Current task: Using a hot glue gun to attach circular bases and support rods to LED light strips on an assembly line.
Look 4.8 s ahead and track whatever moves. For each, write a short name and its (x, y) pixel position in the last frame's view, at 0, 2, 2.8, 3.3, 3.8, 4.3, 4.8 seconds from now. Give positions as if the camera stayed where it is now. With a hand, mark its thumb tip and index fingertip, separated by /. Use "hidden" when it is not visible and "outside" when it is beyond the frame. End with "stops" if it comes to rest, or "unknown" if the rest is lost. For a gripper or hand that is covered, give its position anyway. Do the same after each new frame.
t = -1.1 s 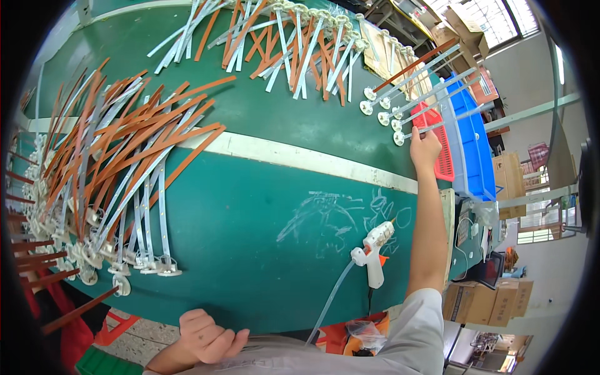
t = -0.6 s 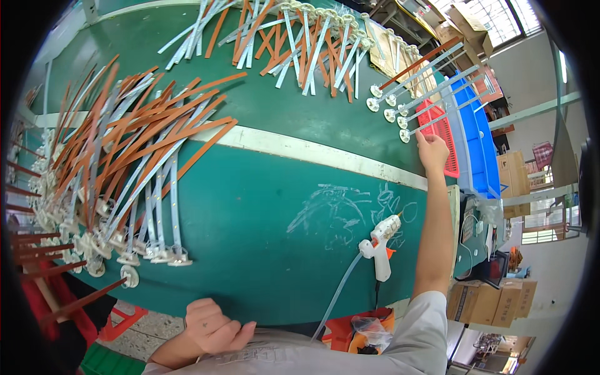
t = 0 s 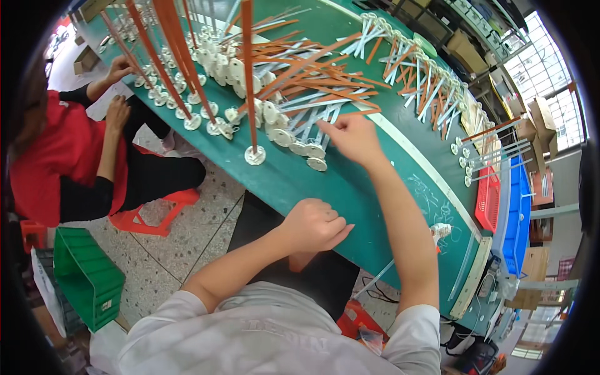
white hot glue gun: (441, 232) (462, 274) (426, 289) (404, 322) (421, 294) (421, 294) (425, 291)
LED strip with round base: (321, 131) (423, 232) (421, 248) (411, 260) (413, 281) stops
left hand: (348, 225)/(329, 230) (355, 256)/(360, 233) (362, 272)/(363, 254) (353, 286)/(360, 255) (359, 305)/(368, 274) (361, 309)/(370, 277) (366, 307)/(372, 275)
right hand: (327, 130)/(340, 138) (448, 284)/(456, 265) (408, 300)/(410, 288) (385, 338)/(379, 322) (393, 286)/(408, 277) (391, 292)/(404, 283) (405, 287)/(408, 278)

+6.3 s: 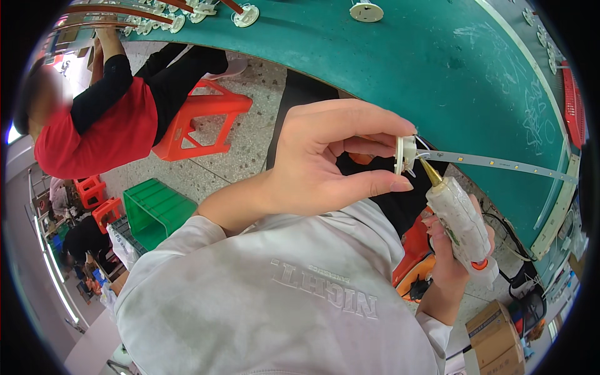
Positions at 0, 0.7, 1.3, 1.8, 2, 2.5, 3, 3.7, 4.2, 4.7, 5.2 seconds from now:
white hot glue gun: (459, 225) (459, 224) (457, 227) (455, 226) (455, 227) (459, 231) (457, 234) (456, 229) (452, 235) (448, 237) (529, 136)
LED strip with round base: (491, 163) (488, 160) (496, 170) (517, 152) (524, 170) (523, 216) (526, 236) (550, 213) (537, 252) (535, 249) hidden
left hand: (397, 185)/(409, 127) (392, 187)/(408, 123) (393, 187)/(408, 122) (393, 143)/(413, 120) (390, 158)/(412, 119) (397, 172)/(421, 136) (396, 162)/(423, 146) (402, 163)/(417, 128) (387, 148)/(423, 153) (400, 172)/(421, 137) (373, 92)/(381, 62)
right hand: (431, 224)/(439, 209) (434, 222)/(440, 211) (435, 227)/(441, 219) (437, 230)/(459, 212) (437, 231)/(459, 213) (437, 236)/(447, 234) (439, 237)/(457, 218) (434, 236)/(451, 218) (433, 242)/(445, 224) (431, 244)/(445, 228) (522, 142)/(530, 149)

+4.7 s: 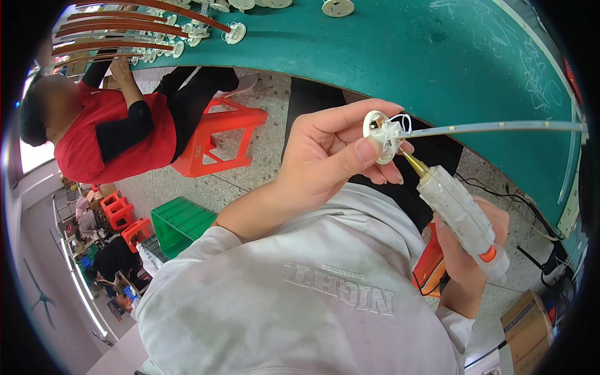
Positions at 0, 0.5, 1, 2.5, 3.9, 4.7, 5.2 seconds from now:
white hot glue gun: (458, 214) (531, 94) (524, 61) stops
LED strip with round base: (489, 127) outside hidden hidden hidden hidden hidden
small bunch of LED strips with bases: hidden hidden hidden (147, 21) (135, 51) outside outside
left hand: (374, 139)/(397, 104) (342, 73)/(349, 45) (423, 68)/(419, 27) (422, 147)/(389, 129) (168, 39)/(131, 38) (150, 24)/(155, 10) outside
right hand: (442, 225)/(453, 203) (526, 102)/(536, 108) (515, 79)/(518, 54) (321, 97)/(287, 55) (124, 18)/(131, 22) unknown

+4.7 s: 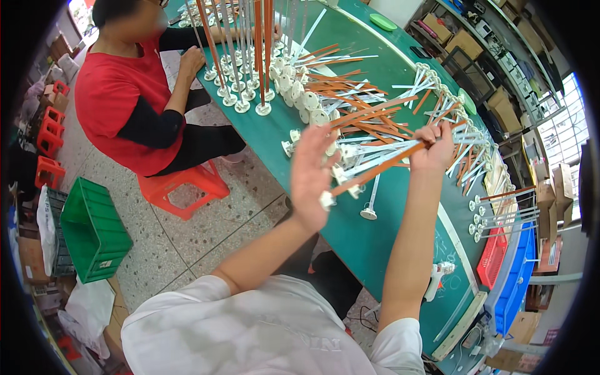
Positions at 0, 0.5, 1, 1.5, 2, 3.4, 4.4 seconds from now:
large bunch of orange and white LED strips: (240, 54) (240, 54) (240, 54) (240, 54) (249, 37) (273, 55) (345, 72)
left hand: (329, 171)/(314, 124) (385, 173)/(384, 159) (281, 133)/(260, 108) (198, 16)/(189, 14) (210, 3)/(243, 5) (214, 75)/(218, 73) (247, 57)/(236, 60)
right hand: (447, 121)/(442, 128) (420, 140)/(420, 142) (424, 114)/(440, 112) (239, 54)/(293, 19) (229, 43)/(285, 13) (284, 21)/(294, 19) (378, 13)/(368, 15)

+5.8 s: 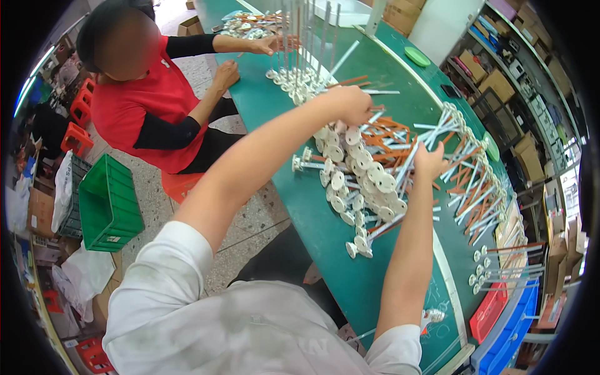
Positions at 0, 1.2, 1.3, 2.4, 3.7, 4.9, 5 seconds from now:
large bunch of orange and white LED strips: (380, 159) (322, 119) (322, 119) (322, 119) (322, 119) (375, 164) (374, 168)
bunch of white LED strips with bases: (305, 52) (311, 53) (315, 51) (336, 34) (433, 209) (412, 248) (411, 246)
left hand: (365, 116)/(358, 110) (329, 30)/(324, 22) (329, 33)/(323, 20) (267, 58)/(273, 60) (439, 254)/(415, 196) (342, 95)/(319, 91) (343, 102)/(318, 98)
right hand: (419, 139)/(442, 141) (296, 43)/(304, 35) (301, 42)/(308, 34) (348, 7)/(352, 6) (466, 198)/(456, 190) (416, 250)/(437, 247) (413, 248)/(436, 244)

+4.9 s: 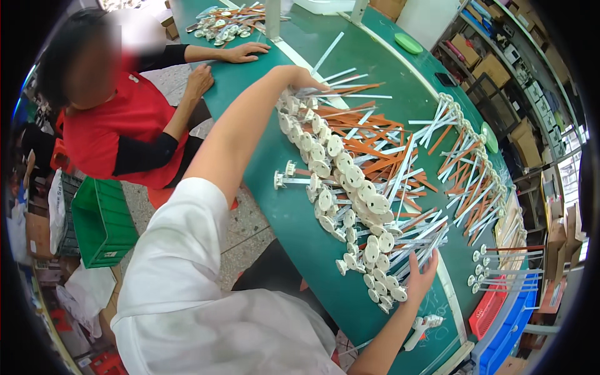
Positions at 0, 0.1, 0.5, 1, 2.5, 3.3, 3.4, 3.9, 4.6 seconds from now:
large bunch of orange and white LED strips: (367, 169) (367, 174) (372, 174) (372, 184) (374, 175) (374, 175) hidden hidden hidden
pile of orange and white LED strips: (356, 169) (354, 171) (361, 177) (361, 178) (354, 181) stops
LED strip with round base: hidden hidden hidden hidden hidden (395, 325) (391, 338) (383, 357) (372, 303)
left hand: (328, 91)/(302, 87) (330, 98)/(302, 94) (333, 114)/(308, 106) (342, 129)/(317, 119) (291, 83)/(286, 79) (356, 355)/(366, 347) (341, 367)/(358, 359) outside/(349, 371) (328, 346)/(357, 333)
right hand: (414, 255)/(436, 250) (411, 255)/(435, 247) (405, 254)/(430, 239) (414, 255)/(430, 240) (410, 329)/(417, 323) (361, 359)/(371, 356) (351, 371)/(359, 371) outside (341, 348)/(346, 347)

